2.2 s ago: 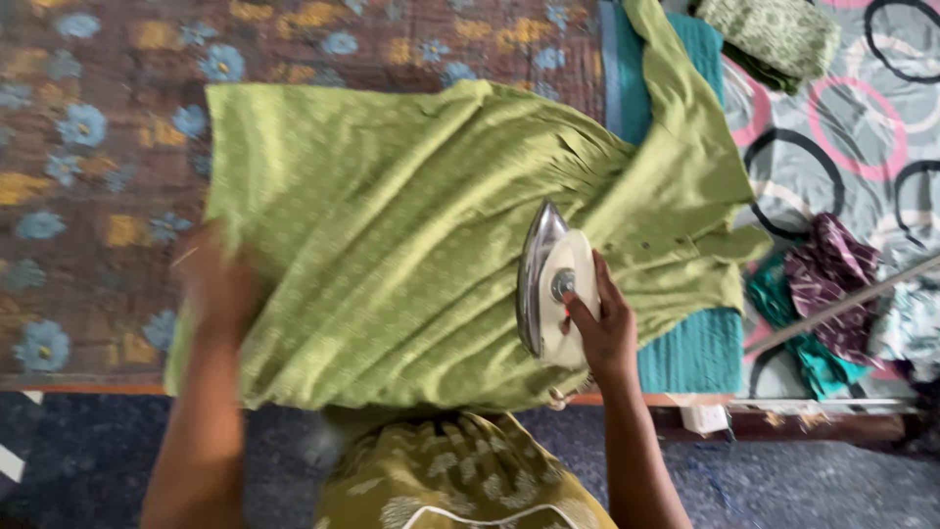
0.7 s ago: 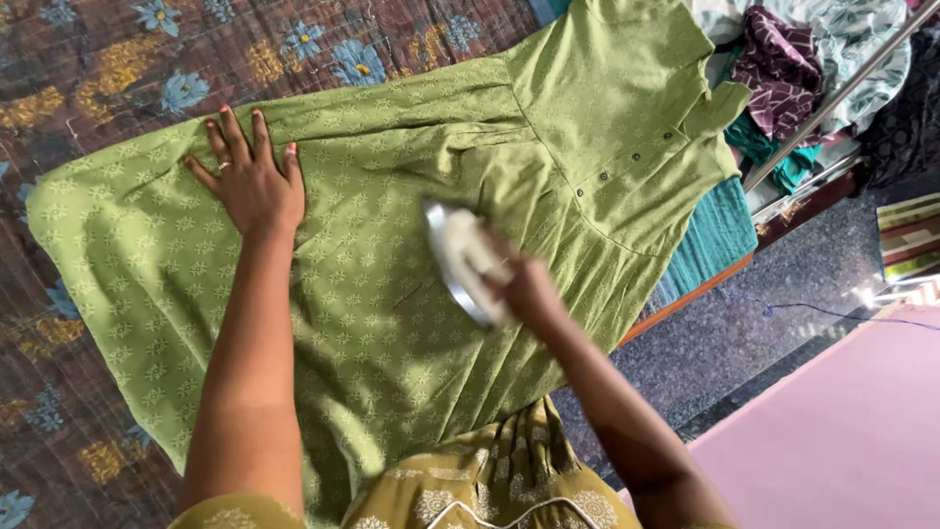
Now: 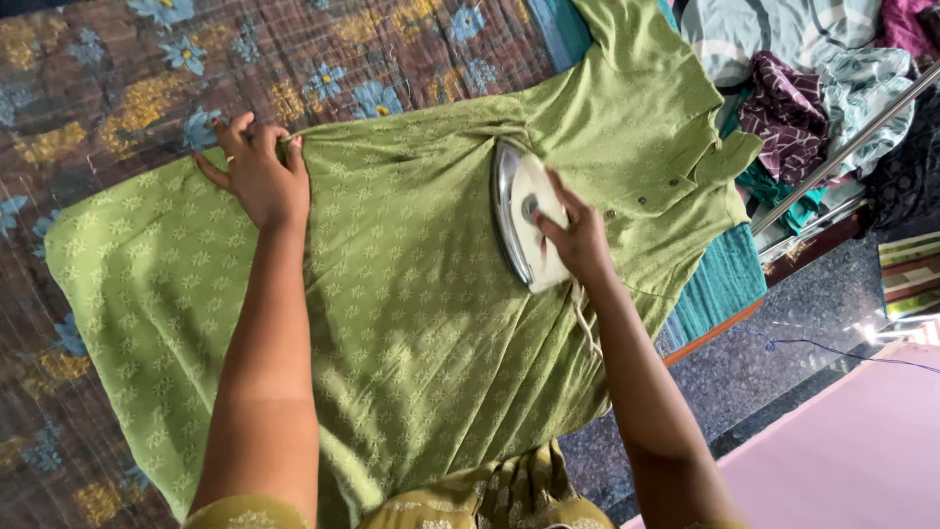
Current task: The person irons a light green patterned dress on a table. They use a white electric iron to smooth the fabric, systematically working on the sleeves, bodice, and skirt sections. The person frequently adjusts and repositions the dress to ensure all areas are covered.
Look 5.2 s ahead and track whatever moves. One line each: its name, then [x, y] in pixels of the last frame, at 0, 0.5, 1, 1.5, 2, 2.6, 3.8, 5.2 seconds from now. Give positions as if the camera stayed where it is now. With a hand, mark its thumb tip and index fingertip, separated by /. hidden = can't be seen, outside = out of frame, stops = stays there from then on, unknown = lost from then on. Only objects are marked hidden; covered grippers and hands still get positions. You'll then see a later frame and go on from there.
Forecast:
light green patterned dress: [433, 279] [440, 281] [438, 273] [440, 271] [447, 270] [447, 284] [425, 262] [409, 239]
white electric iron: [530, 216] [528, 176] [457, 181] [460, 172] [532, 148] [392, 210] [492, 369] [501, 364]
left hand: [298, 140]/[285, 139] [300, 125]/[291, 129] [293, 111]/[288, 115] [297, 107]/[292, 112] [295, 106]/[292, 111] [299, 99]/[299, 105] [240, 123]/[219, 115] [353, 295]/[351, 294]
right hand: [535, 221]/[552, 173] [524, 170]/[546, 125] [466, 173]/[477, 137] [453, 166]/[472, 119] [519, 133]/[548, 91] [381, 206]/[381, 153] [526, 409]/[506, 368] [507, 359]/[493, 308]

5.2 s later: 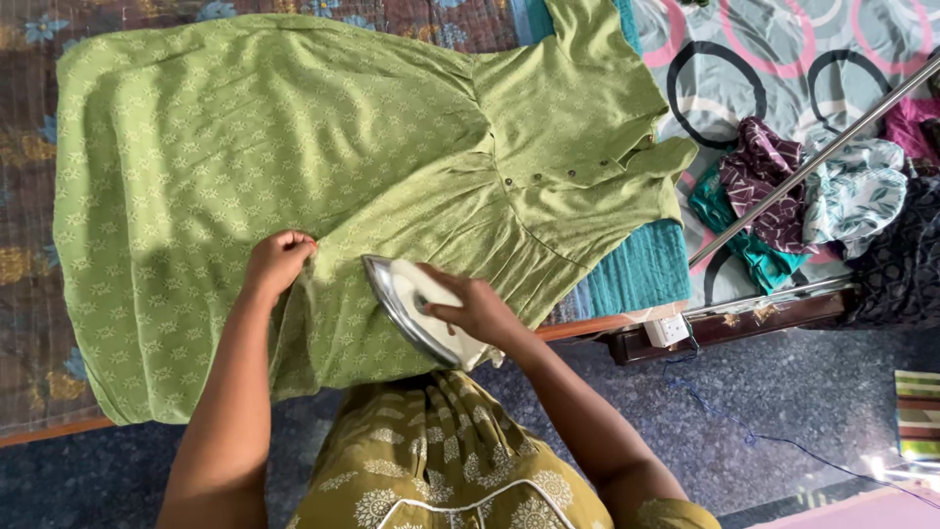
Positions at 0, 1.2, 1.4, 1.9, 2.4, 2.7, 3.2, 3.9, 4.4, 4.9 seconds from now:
light green patterned dress: [367, 198] [356, 203] [357, 216] [358, 215] [350, 211] [348, 210] [356, 203] stops
white electric iron: [423, 312] [482, 244] [528, 253] [565, 260] [487, 311] [540, 254] [481, 239] [465, 236] [529, 256] [508, 321]
left hand: [309, 244]/[309, 245] [293, 239]/[288, 235] [303, 240]/[295, 237] [412, 356]/[417, 347] [392, 356]/[385, 349] [391, 357]/[382, 351] [340, 280]/[334, 250] [328, 281]/[320, 243] stops
right hand: [428, 305]/[426, 261] [467, 257]/[473, 219] [518, 250]/[516, 210] [550, 241]/[545, 195] [457, 309]/[449, 267] [521, 246]/[523, 204] [478, 236]/[481, 200] [467, 244]/[476, 202] [500, 270]/[506, 231] [465, 350]/[452, 309]

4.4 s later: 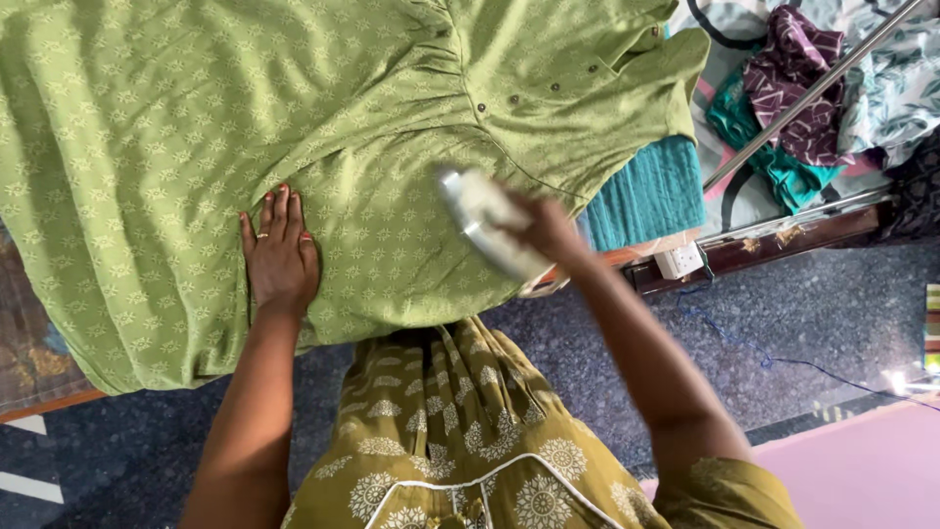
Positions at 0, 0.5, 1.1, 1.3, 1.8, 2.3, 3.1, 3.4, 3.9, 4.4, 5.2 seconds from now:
light green patterned dress: [331, 154] [331, 154] [331, 154] [331, 154] [348, 98] [298, 113] [244, 90] [252, 98] [294, 104] [374, 91] outside
white electric iron: [492, 223] [460, 293] [618, 263] [676, 285] [703, 273] [678, 200] [664, 133] [696, 80] stops
left hand: [303, 237]/[293, 193] [306, 236]/[296, 192] [316, 221]/[306, 187] [417, 200]/[412, 184] [558, 160]/[555, 146] [344, 116]/[316, 79] [254, 190]/[249, 150] [289, 188]/[279, 150] [425, 274]/[444, 237] [376, 257]/[392, 215] outside
right hand: [492, 227]/[499, 183] [454, 312]/[441, 269] [595, 249]/[610, 205] [651, 277]/[667, 253] [659, 324]/[682, 302] [637, 259]/[656, 239] [623, 176]/[651, 161] [609, 188]/[655, 182] [509, 148]/[469, 146] [722, 121]/[712, 76] outside

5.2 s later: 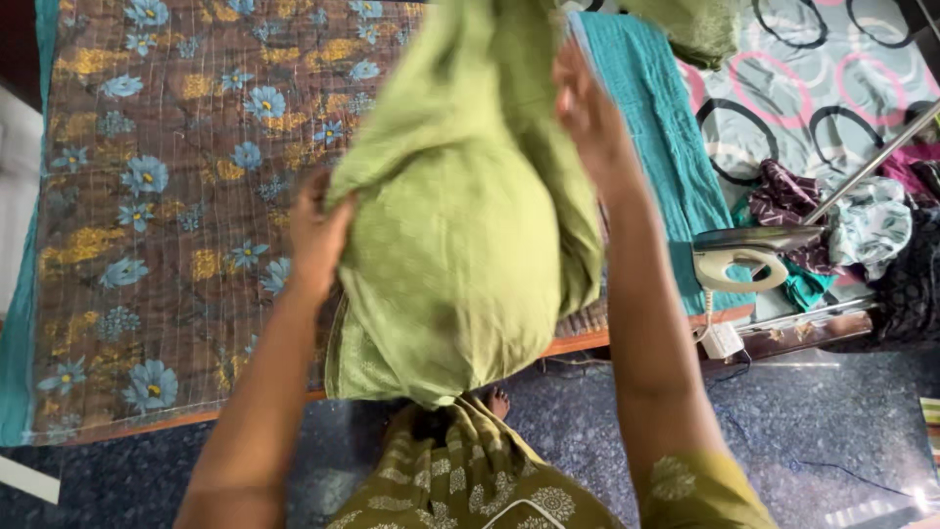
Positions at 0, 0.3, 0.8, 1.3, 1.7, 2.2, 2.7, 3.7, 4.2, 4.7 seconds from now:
light green patterned dress: [455, 206] [421, 208] [449, 225] [462, 300] [470, 292] [405, 285] [413, 285] [445, 293] [433, 303] [426, 298]
left hand: [361, 210]/[326, 184] [357, 313]/[318, 304] [349, 335]/[347, 336] [320, 435]/[315, 391] [368, 448]/[363, 422] [341, 325]/[332, 322] [375, 269]/[386, 208] [437, 203]/[427, 170] [454, 220]/[440, 205] [416, 195]/[409, 186]
right hand: [574, 99]/[577, 62] [570, 252]/[586, 251] [652, 261]/[642, 271] [706, 402]/[708, 411] [639, 403]/[645, 407] [541, 256]/[539, 246] [474, 188]/[500, 165] [563, 303]/[569, 292] [567, 215]/[614, 208] [652, 208]/[688, 189]

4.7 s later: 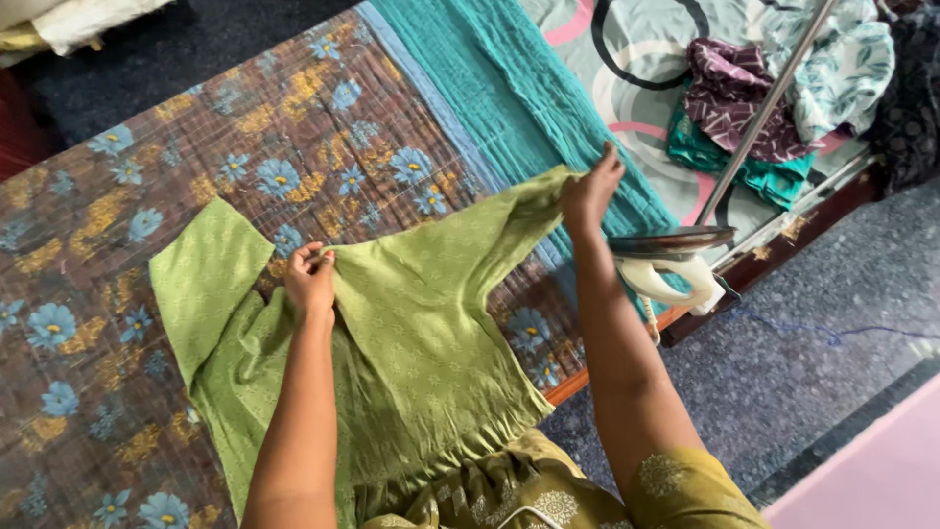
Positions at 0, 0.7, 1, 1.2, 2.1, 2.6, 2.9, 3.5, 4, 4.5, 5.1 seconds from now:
light green patterned dress: [382, 360] [349, 391] [347, 365] [333, 375] [336, 366] [320, 366] [321, 375] [288, 379] [314, 374] [313, 371] [289, 388]
white electric iron: [668, 266] [712, 315] [773, 333] [862, 404] [393, 357] [284, 333] [258, 317] [431, 261] [476, 261] [560, 227] [492, 371]
left hand: [332, 254]/[321, 247] [492, 247]/[495, 254] [559, 239]/[563, 228] [554, 227]/[554, 227] [331, 233]/[316, 234] [306, 233]/[308, 243] [301, 238]/[302, 243] [267, 240]/[265, 248] [280, 242]/[276, 248] [275, 242]/[271, 251] [148, 331]/[127, 327]
right hand: [578, 174]/[607, 142] [637, 317]/[688, 299] [681, 337]/[694, 329] [749, 401]/[764, 394] [477, 295]/[482, 245] [404, 293]/[401, 243] [349, 288]/[349, 240] [497, 227]/[507, 185] [510, 236]/[509, 195] [580, 199]/[594, 158] [577, 263]/[582, 219]

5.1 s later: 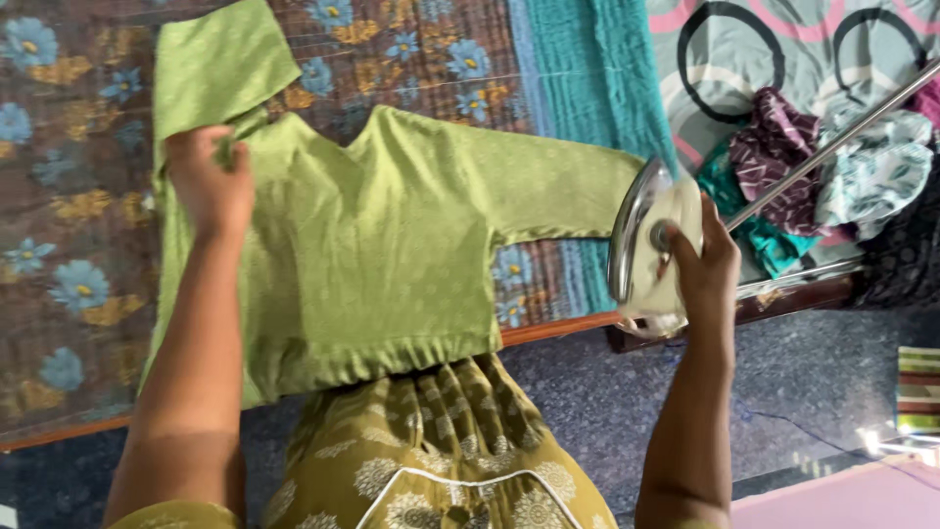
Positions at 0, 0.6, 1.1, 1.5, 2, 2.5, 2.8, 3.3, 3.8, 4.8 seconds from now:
light green patterned dress: [360, 250] [420, 290] [394, 291] [393, 296] [413, 278] [443, 287] [426, 280] [417, 286] [421, 299] [397, 290]
white electric iron: [655, 247] [467, 327] [491, 301] [510, 310] [575, 300] [424, 313] [469, 268] [439, 280] [390, 223] [342, 306]
left hand: [239, 152]/[224, 140] [319, 215]/[299, 204] [219, 226]/[210, 223] [154, 214]/[177, 196] [77, 225]/[69, 205] [322, 180]/[308, 139] [275, 159]/[272, 161] [264, 158]/[256, 159] [279, 159]/[269, 162] [261, 151]/[254, 151]
right hand: [670, 231]/[690, 193] [465, 332]/[481, 281] [509, 291]/[510, 268] [518, 319]/[530, 283] [581, 289]/[609, 256] [423, 321]/[418, 271] [479, 264]/[487, 238] [454, 297]/[462, 276] [379, 220]/[389, 172] [352, 328]/[341, 291]

